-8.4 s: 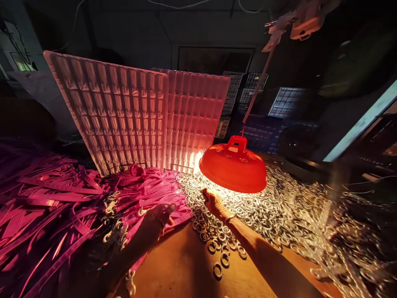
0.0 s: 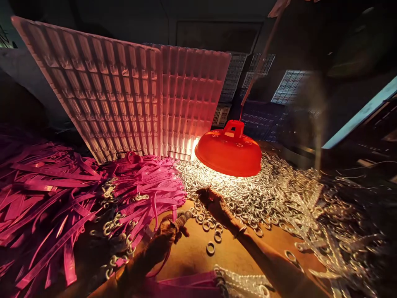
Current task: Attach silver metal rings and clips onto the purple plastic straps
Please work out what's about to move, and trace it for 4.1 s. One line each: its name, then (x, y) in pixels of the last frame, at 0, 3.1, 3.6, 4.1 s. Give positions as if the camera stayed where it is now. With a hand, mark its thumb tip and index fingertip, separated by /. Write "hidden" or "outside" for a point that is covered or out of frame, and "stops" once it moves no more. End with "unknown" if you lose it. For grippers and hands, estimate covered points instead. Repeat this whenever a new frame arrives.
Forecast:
purple plastic strap: (166, 255) (168, 252) (169, 263) (169, 268)
silver metal ring: hidden (207, 206) (195, 213) (197, 219)
left hand: (186, 217)/(188, 221) (182, 216)/(190, 220) (190, 222)/(187, 229) (195, 230)/(192, 237)
right hand: (200, 193)/(197, 194) (205, 199)/(206, 204) (197, 216)/(197, 219) (194, 219)/(195, 225)

